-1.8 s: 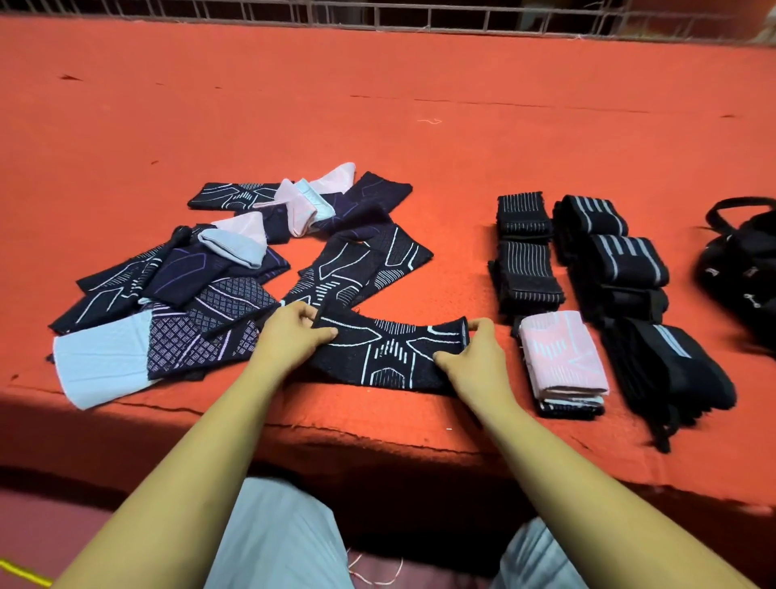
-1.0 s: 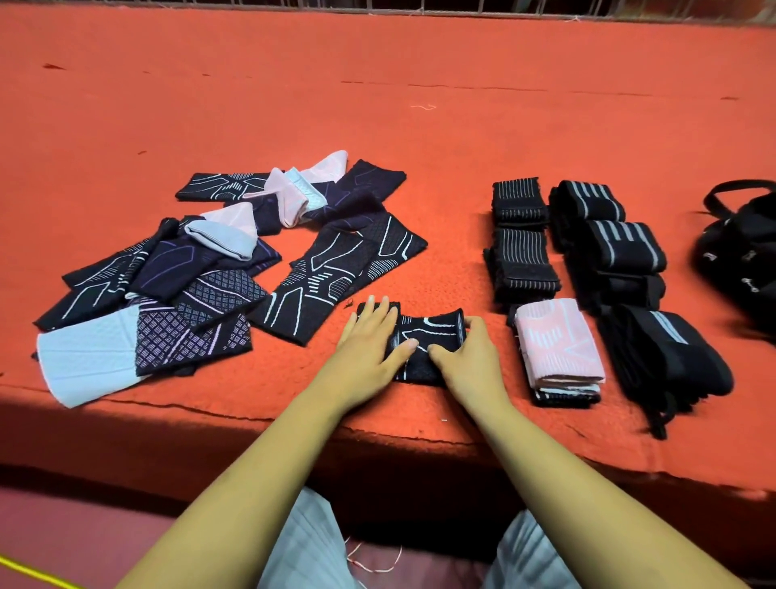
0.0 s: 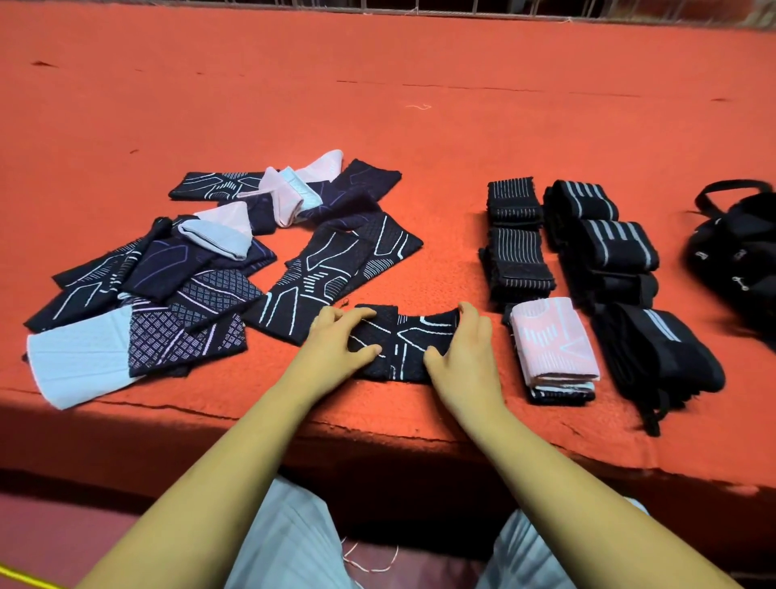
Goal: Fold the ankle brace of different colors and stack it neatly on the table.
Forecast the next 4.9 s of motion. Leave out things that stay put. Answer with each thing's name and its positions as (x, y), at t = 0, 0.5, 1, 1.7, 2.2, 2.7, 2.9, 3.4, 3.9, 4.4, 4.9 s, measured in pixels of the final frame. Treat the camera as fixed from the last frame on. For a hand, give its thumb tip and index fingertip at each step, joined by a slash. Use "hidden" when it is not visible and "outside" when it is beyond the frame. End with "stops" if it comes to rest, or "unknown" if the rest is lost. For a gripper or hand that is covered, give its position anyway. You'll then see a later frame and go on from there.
black ankle brace with white lines: (403, 345) (391, 342) (430, 349) (471, 300) (558, 320) (553, 333) stops
black ankle brace with white lines: (310, 283) (310, 283) (310, 283) (310, 283) (310, 283) (310, 283) (310, 283) (319, 276) (329, 278) (370, 320) (373, 340)
left hand: (377, 346)/(373, 309) (367, 318)/(370, 302) (417, 324)/(405, 322) (470, 268)/(465, 267) (536, 313)/(539, 284) (534, 333)/(532, 306) (534, 325)/(530, 300) (318, 319)/(303, 294) (321, 316)/(316, 318) (339, 372)/(355, 351) (348, 367)/(355, 371)
right hand: (433, 353)/(456, 309) (397, 332)/(387, 340) (446, 345)/(455, 340) (497, 288)/(500, 297) (582, 310)/(599, 304) (573, 336)/(575, 312) (574, 329)/(572, 311) (397, 310)/(407, 281) (350, 327)/(345, 279) (406, 366)/(394, 347) (394, 362)/(391, 358)

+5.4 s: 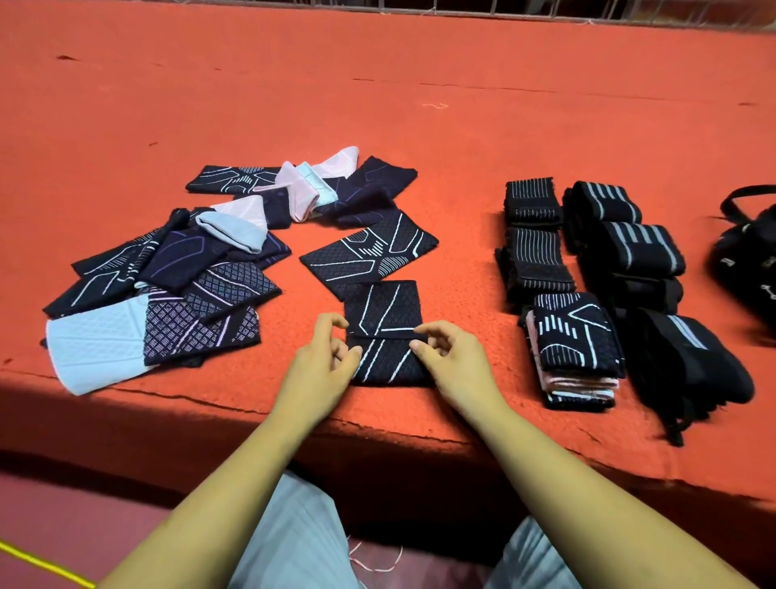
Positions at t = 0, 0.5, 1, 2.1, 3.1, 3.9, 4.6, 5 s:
black ankle brace with white lines: (386, 335) (384, 332) (384, 331) (393, 346) (440, 316) (583, 320) stops
left hand: (357, 351)/(350, 333) (358, 348)/(358, 346) (369, 381)/(361, 340) (366, 324)/(357, 331) (446, 278)/(447, 257) (560, 320)/(557, 305) (519, 266)/(500, 268) (302, 296)/(313, 287)
right hand: (410, 345)/(412, 338) (408, 338)/(421, 340) (414, 381)/(403, 340) (418, 335)/(430, 335) (448, 298)/(452, 292) (605, 316)/(617, 312) (592, 258)/(596, 247) (403, 285)/(404, 274)

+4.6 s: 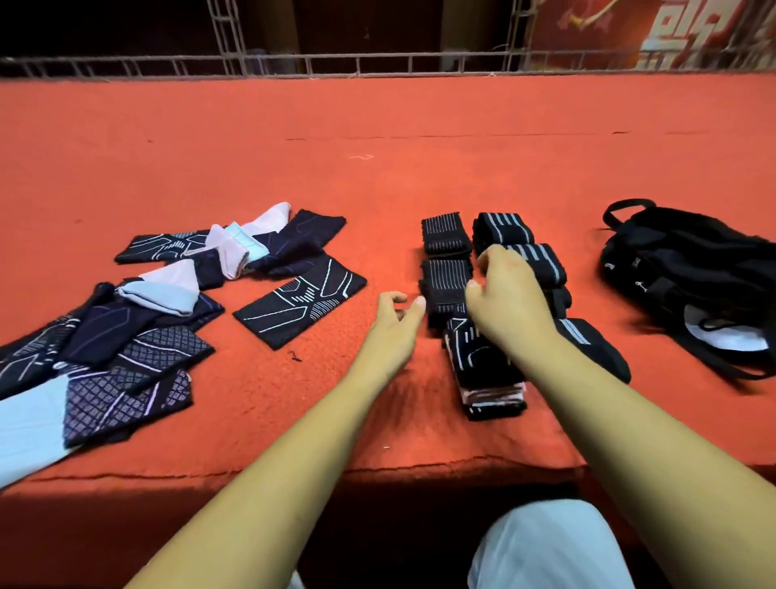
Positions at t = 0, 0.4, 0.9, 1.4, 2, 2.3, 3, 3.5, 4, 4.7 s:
black ankle brace with white lines: (302, 300) (302, 300) (295, 295) (296, 324) (282, 331) (286, 335) (281, 343) (284, 342) (283, 338) (294, 377)
left hand: (422, 296)/(410, 300) (233, 352)/(244, 342) (245, 344)/(233, 317) (253, 349)/(265, 341) (246, 339)/(256, 333) (255, 339)/(257, 344) (253, 341)/(248, 360) (255, 341)/(253, 346) (280, 371)/(264, 342) (274, 370)/(266, 373)
right hand: (478, 281)/(481, 271) (326, 328)/(328, 317) (278, 334)/(274, 329) (322, 353)/(318, 340) (297, 372)/(300, 328) (310, 357)/(305, 354) (311, 344)/(314, 332) (324, 348)/(315, 347) (312, 368)/(315, 344) (327, 353)/(327, 358)

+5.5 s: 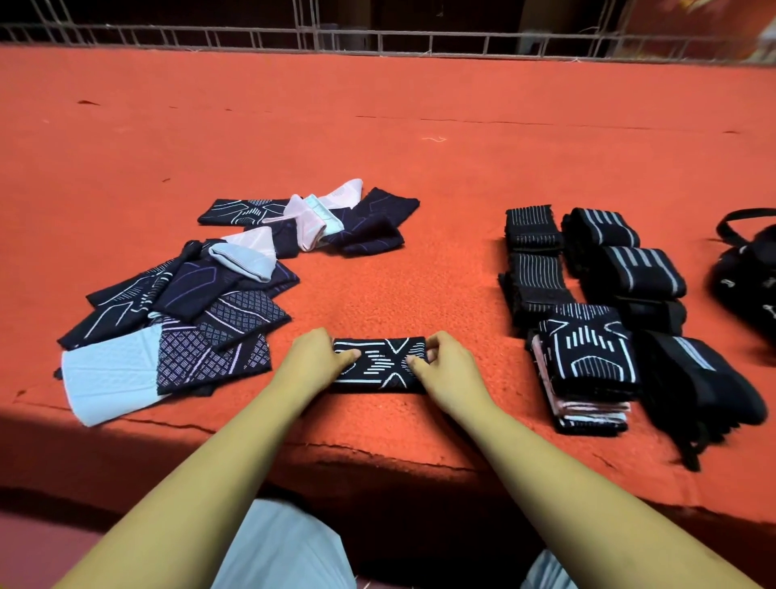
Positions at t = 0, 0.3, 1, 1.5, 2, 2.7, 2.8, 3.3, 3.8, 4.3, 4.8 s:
black ankle brace with white lines: (380, 364) (384, 361) (559, 291) (582, 332) (577, 338) (590, 329) stops
black ankle brace with lilac lattice pattern: (241, 318) (241, 318) (241, 318) (241, 318) (241, 318) (241, 318) (241, 318) (241, 318) (244, 306) (345, 311) (404, 248)
left hand: (356, 349)/(329, 357) (361, 341)/(344, 334) (525, 261)/(512, 269) (562, 314)/(558, 323) (571, 339)/(570, 323) (405, 279)/(405, 290) (345, 289)/(340, 299) (225, 340)/(211, 318) (251, 339)/(225, 304) (310, 352)/(271, 289) (388, 206)/(399, 187)
right hand: (410, 356)/(421, 350) (413, 362)/(428, 352) (573, 273)/(582, 270) (600, 330)/(579, 330) (588, 334)/(575, 320) (464, 267)/(468, 249) (405, 286)/(407, 268) (271, 342)/(274, 324) (272, 303)/(266, 305) (391, 293)/(384, 305) (459, 218)/(455, 209)

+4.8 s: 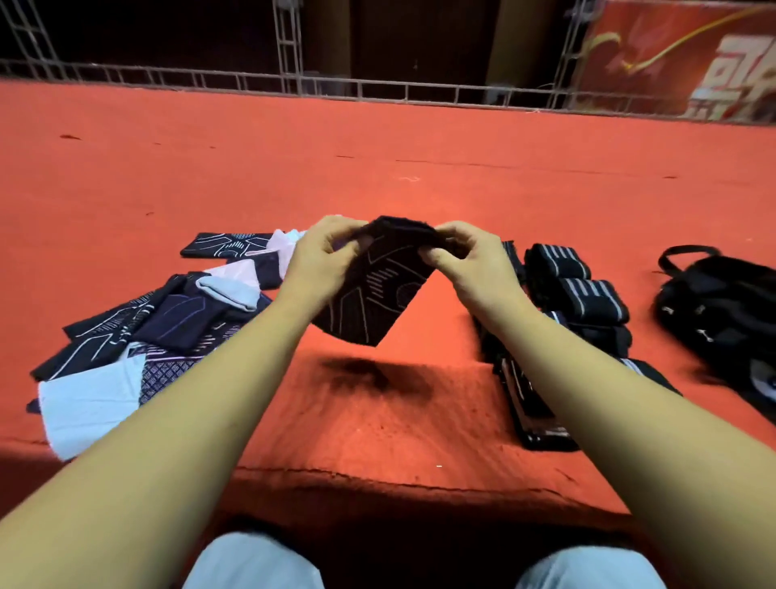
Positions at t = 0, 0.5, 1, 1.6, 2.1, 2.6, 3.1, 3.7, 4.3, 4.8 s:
black ankle brace with lilac lattice pattern: (378, 279) (389, 381) (393, 393) (393, 392) (394, 393) (394, 391) (395, 411) (391, 403) (384, 375) (402, 286)
left hand: (364, 242)/(373, 225) (361, 411)/(370, 414) (367, 395)/(365, 393) (366, 396)/(360, 382) (370, 409)/(365, 404) (369, 436)/(377, 396) (365, 412)/(365, 413) (369, 390)/(346, 392) (380, 348)/(383, 334) (395, 296)/(392, 290)
right hand: (427, 253)/(423, 245) (409, 404)/(402, 400) (421, 397)/(422, 396) (417, 396)/(432, 400) (418, 406)/(426, 403) (433, 433)/(411, 399) (428, 420)/(429, 421) (418, 389)/(430, 384) (400, 391)/(394, 374) (418, 305)/(417, 310)

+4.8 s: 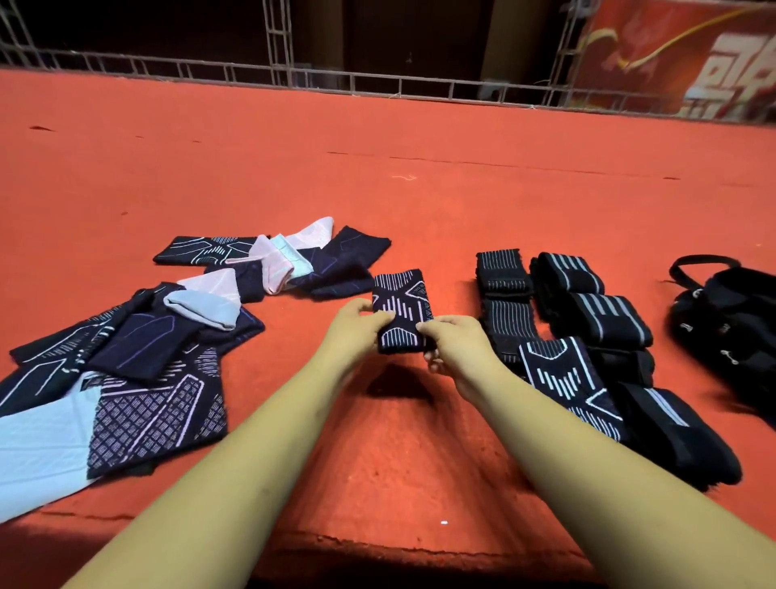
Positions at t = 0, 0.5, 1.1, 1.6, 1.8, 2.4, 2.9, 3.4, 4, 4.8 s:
black ankle brace with lilac lattice pattern: (401, 311) (431, 274) (425, 299) stops
navy ankle brace with purple lines: (335, 278) (335, 278) (335, 278) (334, 274) (344, 268) (365, 358) (353, 427) (379, 424) stops
left hand: (392, 317)/(389, 311) (423, 290)/(414, 278) (323, 278)/(311, 267) (308, 289)/(311, 285) (304, 280)/(305, 285) (300, 354)/(305, 344) (290, 413)/(293, 408) (340, 425)/(343, 394) (346, 416)/(347, 382) (343, 413)/(324, 391)
right hand: (418, 328)/(417, 335) (455, 293)/(454, 295) (373, 276)/(383, 272) (352, 269)/(357, 270) (357, 246)/(365, 242) (414, 322)/(415, 317) (372, 438)/(369, 397) (387, 427)/(376, 413) (366, 462)/(367, 423) (371, 455)/(365, 420)

